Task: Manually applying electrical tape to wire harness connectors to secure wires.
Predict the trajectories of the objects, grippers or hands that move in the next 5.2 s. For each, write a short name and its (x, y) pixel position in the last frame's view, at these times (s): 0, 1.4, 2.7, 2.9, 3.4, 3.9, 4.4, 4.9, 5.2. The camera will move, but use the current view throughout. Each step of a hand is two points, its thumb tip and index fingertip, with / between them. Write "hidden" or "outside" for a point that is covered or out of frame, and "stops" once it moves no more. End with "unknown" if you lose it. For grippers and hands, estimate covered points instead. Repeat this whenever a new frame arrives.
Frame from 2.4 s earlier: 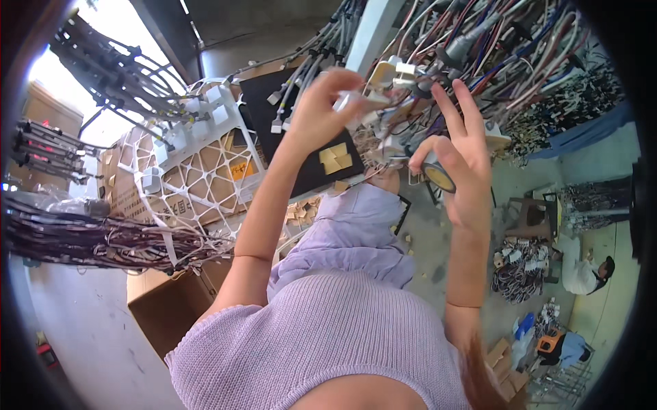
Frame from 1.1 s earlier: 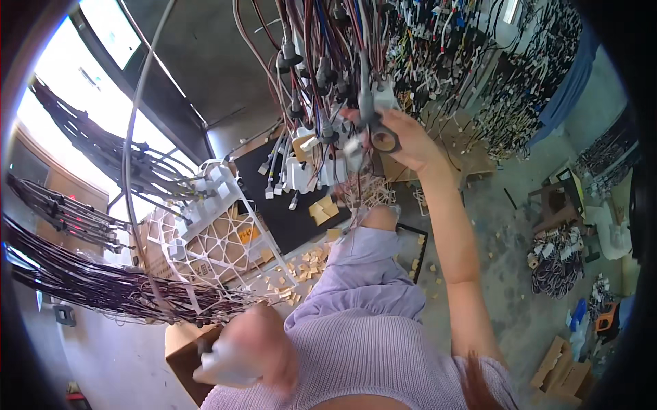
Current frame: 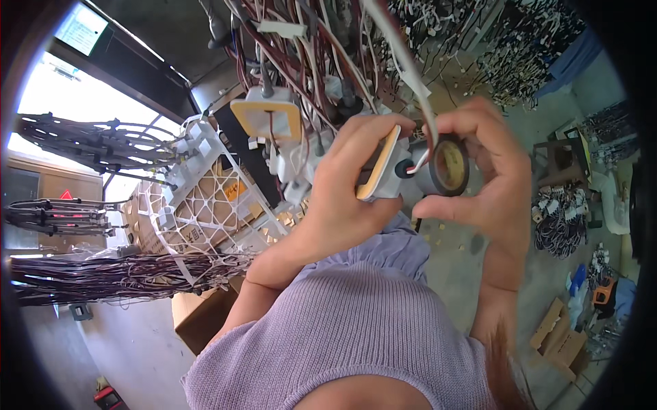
gray electrical tape roll: (446, 164) (402, 161) (354, 170) (385, 153) (350, 153) (421, 163) (396, 180) (403, 204) (407, 200)
white square connector housing with wires: (384, 166) (414, 226) (383, 213) (379, 211) (382, 174) (374, 166) (361, 251) (373, 229) (368, 263)
left hand: (394, 189)/(406, 129) (386, 259)/(445, 253) (399, 185)/(386, 148) (356, 148)/(416, 221) (396, 174)/(391, 152) (390, 168)/(396, 167) (386, 183)/(405, 234) (386, 186)/(408, 186) (396, 224)/(413, 240)
right hand: (415, 216)/(436, 126) (427, 172)/(395, 104) (409, 186)/(400, 173) (402, 208)/(384, 124) (419, 168)/(400, 145) (415, 202)/(404, 157) (400, 189)/(375, 174) (428, 219)/(392, 169) (398, 232)/(389, 203)

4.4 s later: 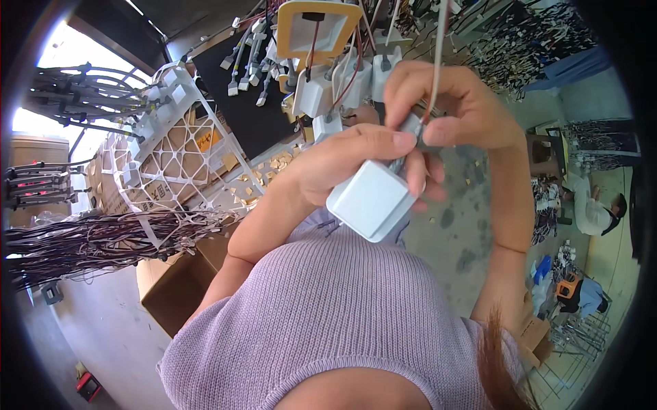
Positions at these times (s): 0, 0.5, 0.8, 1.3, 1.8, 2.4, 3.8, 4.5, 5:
gray electrical tape roll: (419, 123) (427, 148) (430, 145) (438, 155) (449, 167) hidden (473, 147) (453, 157) (444, 163)
white square connector housing with wires: (372, 200) (377, 180) (380, 214) hidden hidden hidden hidden hidden hidden
white square connector housing with wires: hidden hidden hidden hidden hidden (162, 219) (399, 155) (399, 143) (402, 135)
bundle of multicolored wire harnesses: (344, 43) (344, 43) (344, 43) (344, 43) (344, 43) outside (323, 48) stops
left hand: (407, 124)/(422, 184) (398, 132)/(418, 137) (417, 169)/(434, 190) (411, 208)/(412, 193) (302, 107)/(292, 69) (184, 216)/(217, 148) (418, 199)/(447, 124) (401, 168)/(417, 113) (408, 155)/(415, 106)
right hand: (426, 132)/(393, 115) (454, 168)/(417, 110) (417, 179)/(408, 148) (465, 214)/(464, 218) (440, 179)/(438, 127) (464, 43)/(450, 37) (464, 184)/(471, 116) (436, 180)/(457, 133) (428, 196)/(426, 134)

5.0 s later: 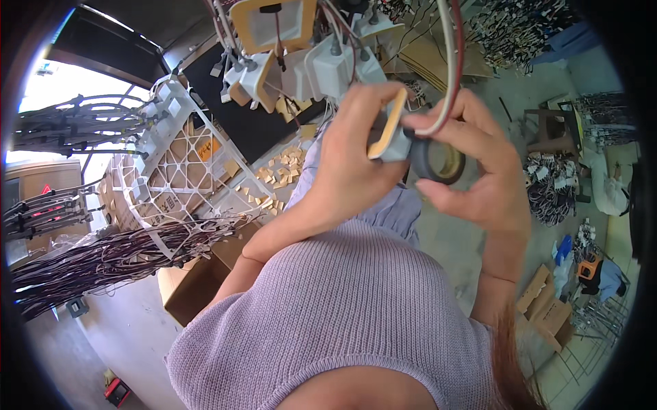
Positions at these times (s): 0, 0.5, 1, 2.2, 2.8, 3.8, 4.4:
gray electrical tape roll: (437, 159) (393, 114) (383, 123) (388, 131) (420, 116) (410, 115) (388, 169)
white square connector housing with wires: (392, 129) (402, 185) (390, 207) (380, 198) (366, 157) (362, 166) (355, 229)
left hand: (402, 150)/(402, 96) (376, 201)/(443, 208) (357, 217)/(421, 253) (358, 136)/(424, 191) (367, 156)/(399, 165) (366, 157)/(399, 171) (365, 177)/(397, 205)
right hand: (423, 196)/(414, 128) (434, 136)/(404, 59) (414, 160)/(404, 161) (412, 197)/(337, 112) (424, 155)/(397, 129) (399, 139)/(381, 119) (407, 206)/(358, 168)

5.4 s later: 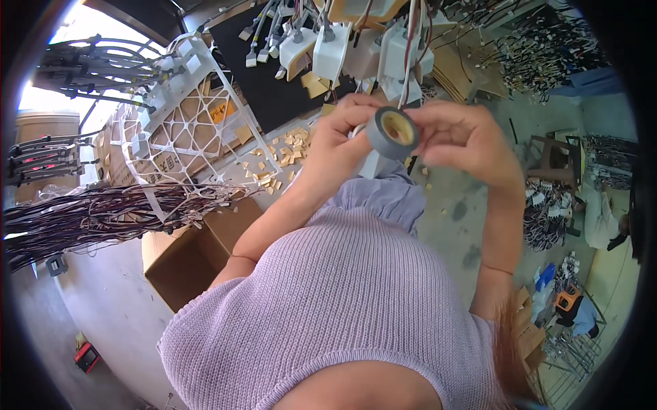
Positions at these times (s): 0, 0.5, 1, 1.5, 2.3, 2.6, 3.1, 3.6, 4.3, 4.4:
gray electrical tape roll: (393, 132) (489, 162) (585, 213) (453, 80) (462, 51) (473, 52) (476, 102) (393, 88) (442, 122) (427, 127)
white square connector housing with wires: (372, 156) (364, 182) (374, 100) hidden hidden hidden hidden hidden hidden hidden
white square connector housing with wires: hidden hidden hidden hidden outside (361, 17) (370, 67) (202, 140) (369, 109) (356, 87)
bundle of multicolored wire harnesses: (364, 36) (364, 36) (364, 36) outside outside outside outside stops
left hand: (387, 131)/(394, 130) (389, 172)/(392, 170) (365, 153)/(343, 82) (397, 143)/(418, 119) outside (355, 6)/outside (422, 123)/(350, 10) (256, 109)/(170, 53) (381, 132)/(373, 55) (377, 103)/(361, 38)
right hand: (416, 163)/(401, 117) (407, 169)/(414, 157) (624, 210)/(597, 202) (465, 19)/outside (470, 25)/outside (491, 25)/outside (524, 53)/(454, 86) (398, 135)/(364, 34) (439, 169)/(418, 89) (429, 202)/(393, 93)

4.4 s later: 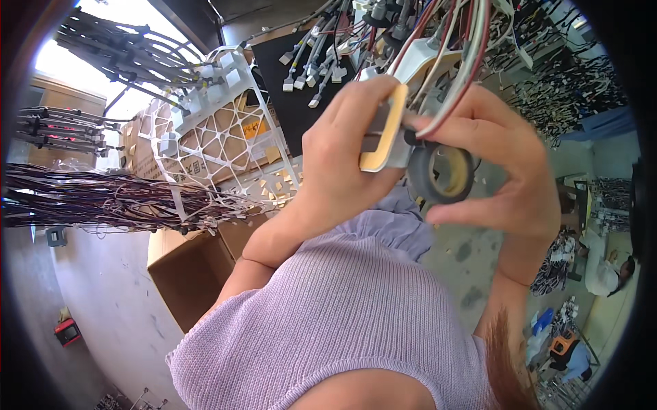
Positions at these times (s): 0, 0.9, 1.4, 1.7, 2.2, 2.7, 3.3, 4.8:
gray electrical tape roll: (441, 172) (382, 113) (450, 148) (382, 96) (435, 135) (434, 130) (443, 134) hidden
white square connector housing with wires: (388, 131) (384, 209) (390, 134) (393, 164) (386, 138) (398, 177) (393, 161) (400, 194)
left hand: (403, 147)/(397, 91) (351, 221)/(408, 260) (406, 165)/(410, 132) (388, 123)/(418, 137) (397, 158)/(410, 139) (413, 187)/(424, 184) (419, 185)/(412, 153) (398, 231)/(420, 173)
right hand: (436, 233)/(418, 143) (426, 158)/(408, 157) (439, 171)/(425, 124) (416, 166)/(409, 81) (435, 159)/(417, 118) (410, 180)/(414, 130) (415, 165)/(422, 131) (461, 216)/(464, 210)

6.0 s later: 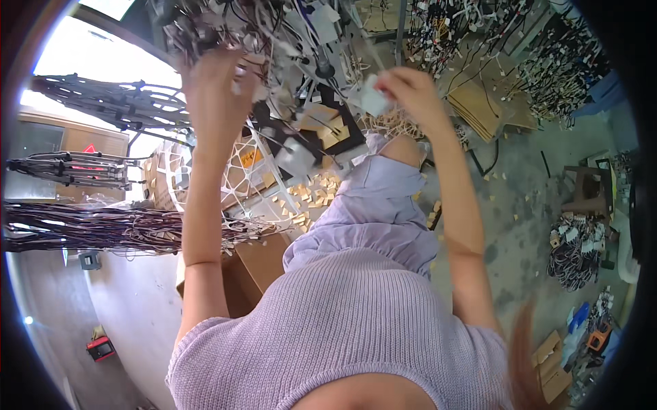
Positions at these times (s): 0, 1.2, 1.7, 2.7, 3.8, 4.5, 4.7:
gray electrical tape roll: hidden (456, 210) (420, 241) (404, 182) (442, 185) (437, 178) (388, 172)
white square connector housing with wires: (374, 95) (418, 198) (406, 147) (410, 151) (401, 183) (382, 205) hidden
bundle of multicolored wire harnesses: (277, 51) (314, 102) stops
left hand: (267, 72)/(262, 58) (410, 217)/(440, 172) (407, 161)/(413, 120) (422, 187)/(428, 143) (404, 214)/(416, 195) (383, 195)/(415, 219) (411, 187)/(410, 181)
right hand: (380, 79)/(374, 89) (444, 236)/(456, 184) (413, 273)/(424, 176) (411, 220)/(436, 126) (434, 204)/(418, 183) (428, 211)/(414, 167) (440, 192)/(421, 160)

